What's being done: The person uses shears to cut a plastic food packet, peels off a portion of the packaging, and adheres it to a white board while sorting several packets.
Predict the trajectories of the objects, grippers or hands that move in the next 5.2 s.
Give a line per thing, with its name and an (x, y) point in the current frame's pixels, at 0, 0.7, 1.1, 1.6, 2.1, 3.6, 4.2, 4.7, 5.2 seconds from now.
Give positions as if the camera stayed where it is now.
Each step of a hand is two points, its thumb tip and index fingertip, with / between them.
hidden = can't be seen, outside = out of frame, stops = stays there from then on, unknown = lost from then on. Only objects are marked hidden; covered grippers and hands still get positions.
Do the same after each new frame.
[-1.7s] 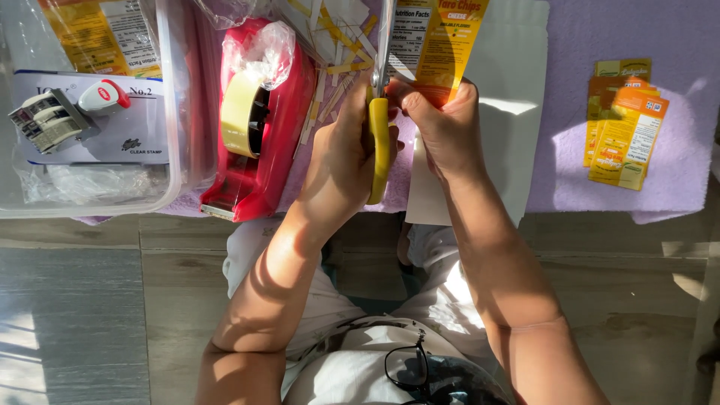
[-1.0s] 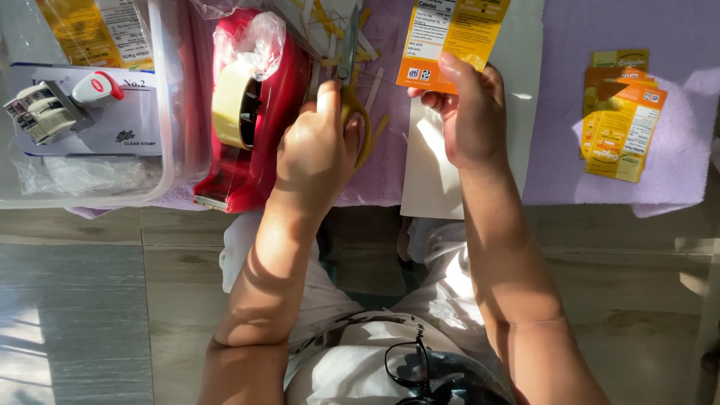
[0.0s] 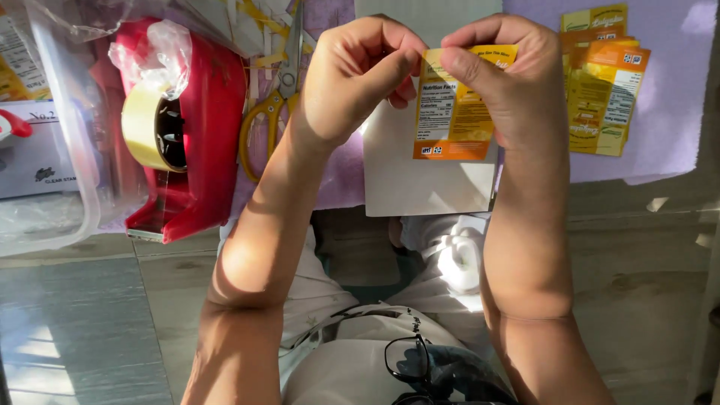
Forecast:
yellow-orange taro chips label: (459, 104) (457, 105) (451, 105) (448, 107) (448, 107) (434, 80) (406, 31) (406, 27) (423, 26)
left hand: (415, 53)/(421, 64) (419, 65)/(420, 76) (413, 66)/(415, 77) (409, 69)/(413, 76) (406, 67)/(409, 70) (407, 63)/(404, 75) (407, 64)/(395, 74) (382, 33)/(378, 46) (396, 45)/(397, 16)
right hand: (444, 48)/(452, 43) (433, 62)/(444, 58) (435, 61)/(444, 58) (436, 61)/(442, 59) (434, 57)/(440, 56) (421, 60)/(457, 33) (415, 58)/(424, 35) (417, 44)/(416, 39) (446, 36)/(438, 15)

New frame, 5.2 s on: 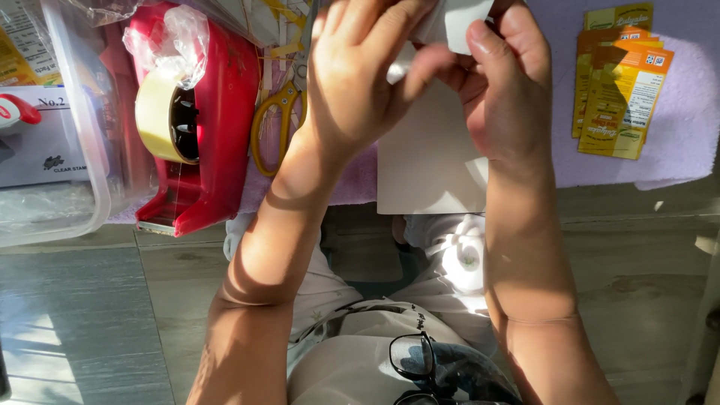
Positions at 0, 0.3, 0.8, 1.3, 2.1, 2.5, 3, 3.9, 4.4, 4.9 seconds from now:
yellow-orange taro chips label: (450, 17) (437, 27) (452, 88) (451, 65) (453, 75) (450, 81) (451, 104) stops
left hand: (422, 37)/(424, 6) (393, 27)/(409, 9) (438, 76)/(405, 92) (412, 62)/(411, 55) (421, 69)/(421, 64) (418, 77)/(422, 65) (419, 100)/(422, 93) (416, 96)/(418, 86) (417, 96)/(419, 87) (423, 109)/(440, 72)
right hand: (473, 28)/(465, 6) (510, 60)/outside (459, 78)/(460, 79) (466, 69)/(495, 36) (477, 69)/(475, 67) (476, 78)/(472, 73) (481, 102)/(473, 97) (478, 98)/(468, 93) (483, 99)/(469, 93) (480, 91)/(458, 77)

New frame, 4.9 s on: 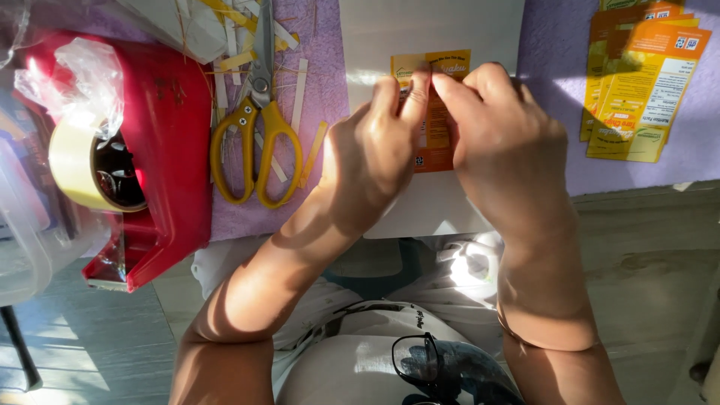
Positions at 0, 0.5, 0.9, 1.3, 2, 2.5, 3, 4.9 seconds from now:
yellow-orange taro chips label: (431, 110) (430, 112) (432, 117) (435, 95) (406, 120) (430, 111) (430, 108) hidden
left hand: (404, 119)/(421, 76) (397, 107)/(393, 48) (356, 142)/(375, 151) (395, 128)/(403, 125) unknown
right hand: (466, 103)/(440, 86) (459, 118)/(470, 47) (476, 45)/(444, 54) (430, 33)/(405, 61) (373, 156)/(387, 82) (463, 138)/(530, 83) (456, 148)/(508, 90) unknown

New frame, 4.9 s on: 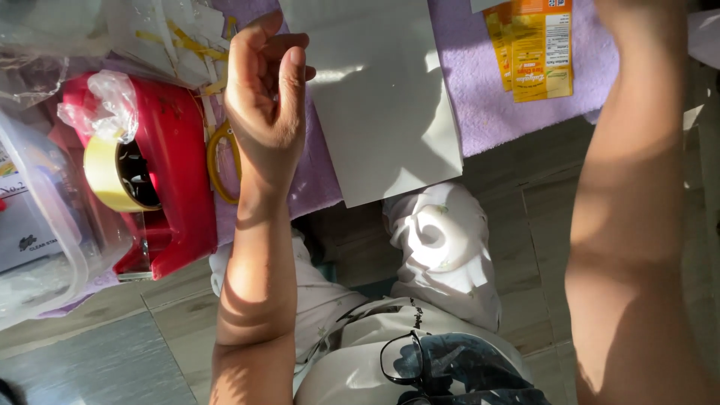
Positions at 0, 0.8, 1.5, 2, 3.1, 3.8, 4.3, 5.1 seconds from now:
yellow-handled scissors: (228, 121) (228, 121) (234, 107) (224, 87) (259, 109) (266, 114) (253, 116) (236, 133)
yellow-orange taro chips label: (542, 47) (567, 43) (419, 11) (328, 14) (334, 5) outside outside (310, 23)
left hand: (291, 54)/(280, 27) (309, 66)/(299, 35) (247, 139)/(224, 119) (242, 125)/(210, 59) (295, 131)/(277, 75) (299, 134)/(272, 77) (287, 131)/(265, 77) (261, 163)/(305, 109)

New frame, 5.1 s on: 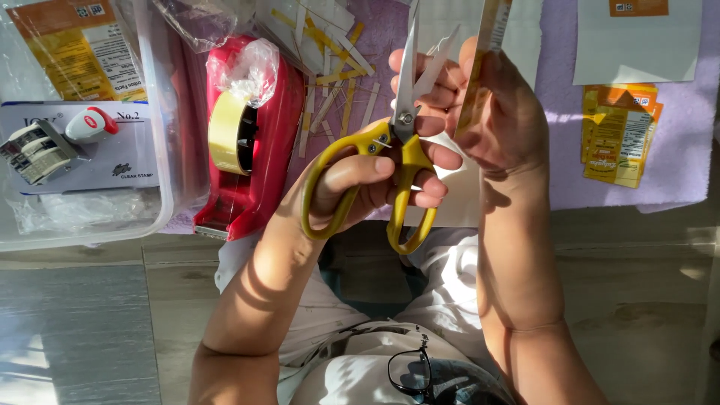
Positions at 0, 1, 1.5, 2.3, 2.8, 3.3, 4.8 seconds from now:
yellow-handled scissors: (401, 133) (412, 165) (348, 123) (384, 129) stops
yellow-orange taro chips label: (484, 56) (503, 37) (419, 50) (473, 46) (473, 42) stops
left hand: (390, 164)/(436, 127) (402, 184)/(449, 164) (381, 162)/(377, 99) (392, 146)/(382, 90) (390, 143)/(379, 90) (386, 152)/(376, 87) (388, 149)/(382, 90)
right hand: (488, 55)/(407, 64) (527, 6)/(514, 54) (435, 43)/(427, 50) (443, 64)/(466, 33) (441, 65)/(460, 31) (440, 65)/(463, 27) (428, 53)/(455, 19)

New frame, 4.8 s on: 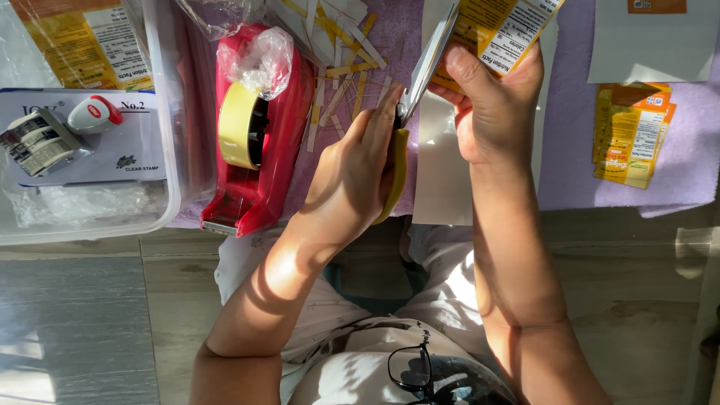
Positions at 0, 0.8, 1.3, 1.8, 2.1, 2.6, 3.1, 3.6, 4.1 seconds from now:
yellow-handled scissors: (402, 121) (398, 120) (398, 120) (391, 115) (389, 115) stops
yellow-orange taro chips label: (497, 34) (482, 36) (482, 37) (463, 43) (462, 42) (463, 42) (451, 43) stops
left hand: (403, 147)/(399, 86) (398, 151)/(390, 79) (395, 156)/(388, 80) (399, 141)/(378, 72) (395, 140)/(376, 72) (395, 137)/(376, 71) (396, 139)/(369, 67) (395, 139)/(370, 69) (397, 140)/(369, 62)
right hand: (449, 48)/(477, 13) (433, 63)/(455, 23) (433, 63)/(451, 24) (421, 83)/(437, 34) (416, 82)/(428, 42) (410, 77)/(434, 35) (398, 82)/(417, 52) stops

